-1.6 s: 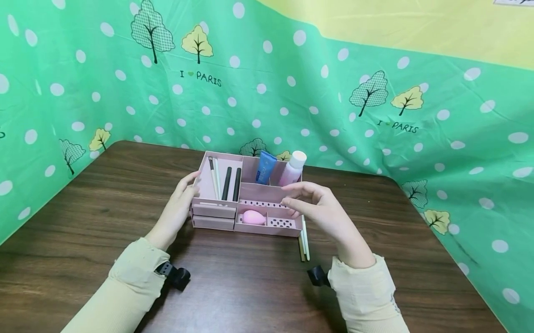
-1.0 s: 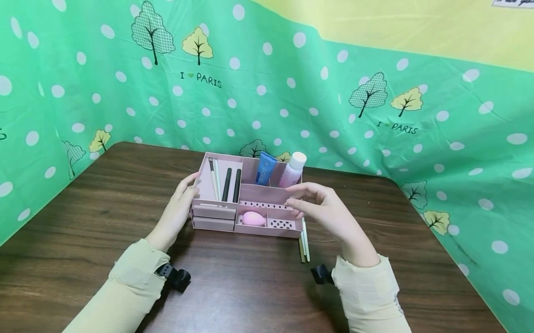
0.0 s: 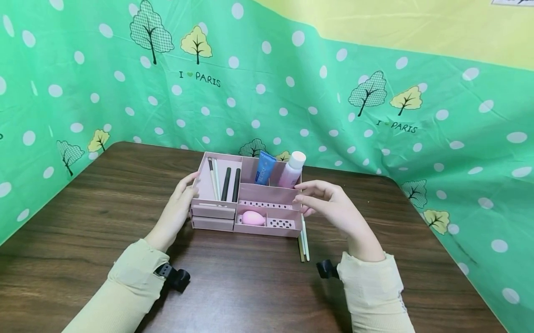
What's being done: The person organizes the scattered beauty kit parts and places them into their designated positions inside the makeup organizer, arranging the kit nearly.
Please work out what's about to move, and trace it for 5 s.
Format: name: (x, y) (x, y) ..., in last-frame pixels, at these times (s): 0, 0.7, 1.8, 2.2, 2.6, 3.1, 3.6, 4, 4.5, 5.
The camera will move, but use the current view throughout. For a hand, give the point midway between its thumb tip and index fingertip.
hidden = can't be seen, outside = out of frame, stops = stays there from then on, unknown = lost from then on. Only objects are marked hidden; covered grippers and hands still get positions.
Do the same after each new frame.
right hand: (304, 195) (307, 196) (306, 198) (303, 200) (301, 203) (296, 208) (294, 208) (292, 210) (293, 207) (299, 203)

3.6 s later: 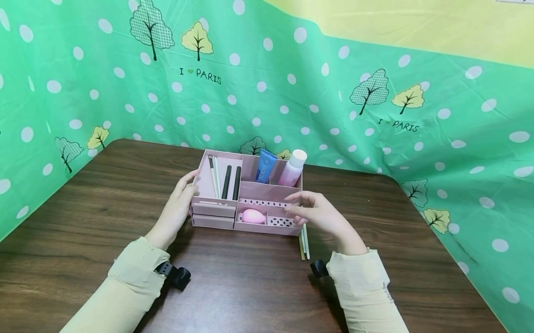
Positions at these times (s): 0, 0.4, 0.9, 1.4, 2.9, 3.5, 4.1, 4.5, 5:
right hand: (295, 207) (293, 208) (294, 206) (300, 202) (311, 200) (309, 202) (302, 205) (301, 205) (297, 208)

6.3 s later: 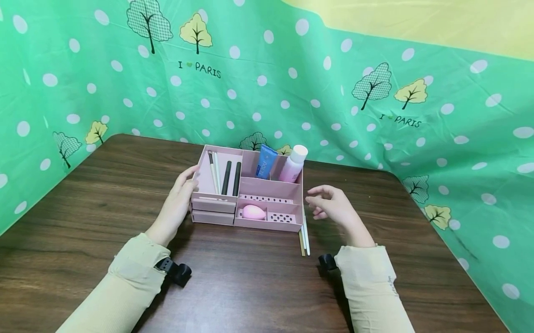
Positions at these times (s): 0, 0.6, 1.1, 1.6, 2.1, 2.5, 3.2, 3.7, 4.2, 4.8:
right hand: (317, 196) (317, 204) (315, 210) (313, 214) (312, 216) (312, 216) (312, 218) (312, 219) (314, 217) (312, 214)

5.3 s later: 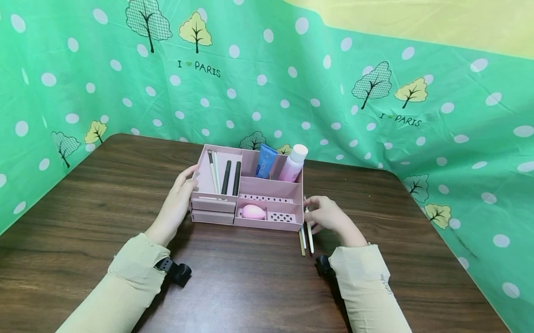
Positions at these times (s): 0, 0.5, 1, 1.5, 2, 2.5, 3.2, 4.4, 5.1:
white slim makeup brush: (309, 226) (308, 227) (308, 228) (310, 227) (312, 222) (313, 219) (314, 213) (302, 203) (279, 194)
right hand: (311, 213) (310, 213) (311, 213) (312, 212) (314, 209) (315, 207) (316, 200) (306, 188) (281, 176)

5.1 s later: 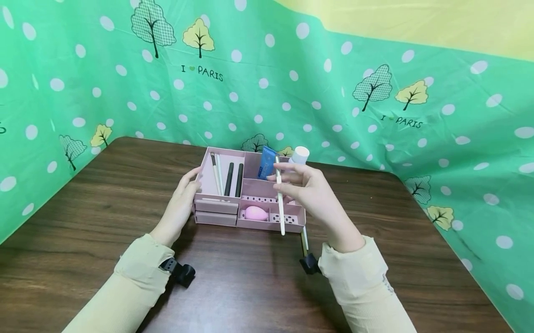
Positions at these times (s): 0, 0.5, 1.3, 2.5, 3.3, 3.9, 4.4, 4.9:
white slim makeup brush: (280, 195) (265, 178) (241, 166) (235, 180) stops
right hand: (282, 177) (265, 160) (241, 150) (238, 165) (239, 165) (253, 172) (281, 176) (292, 177)

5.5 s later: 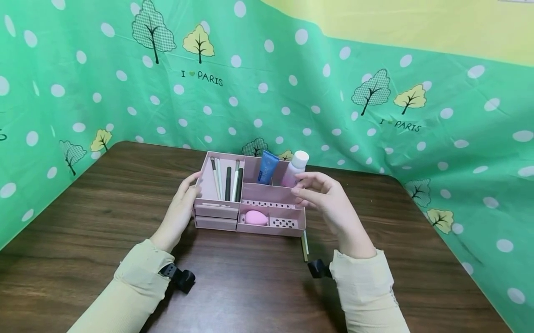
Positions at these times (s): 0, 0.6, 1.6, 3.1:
right hand: (302, 184) (303, 188) (306, 192) (316, 193)

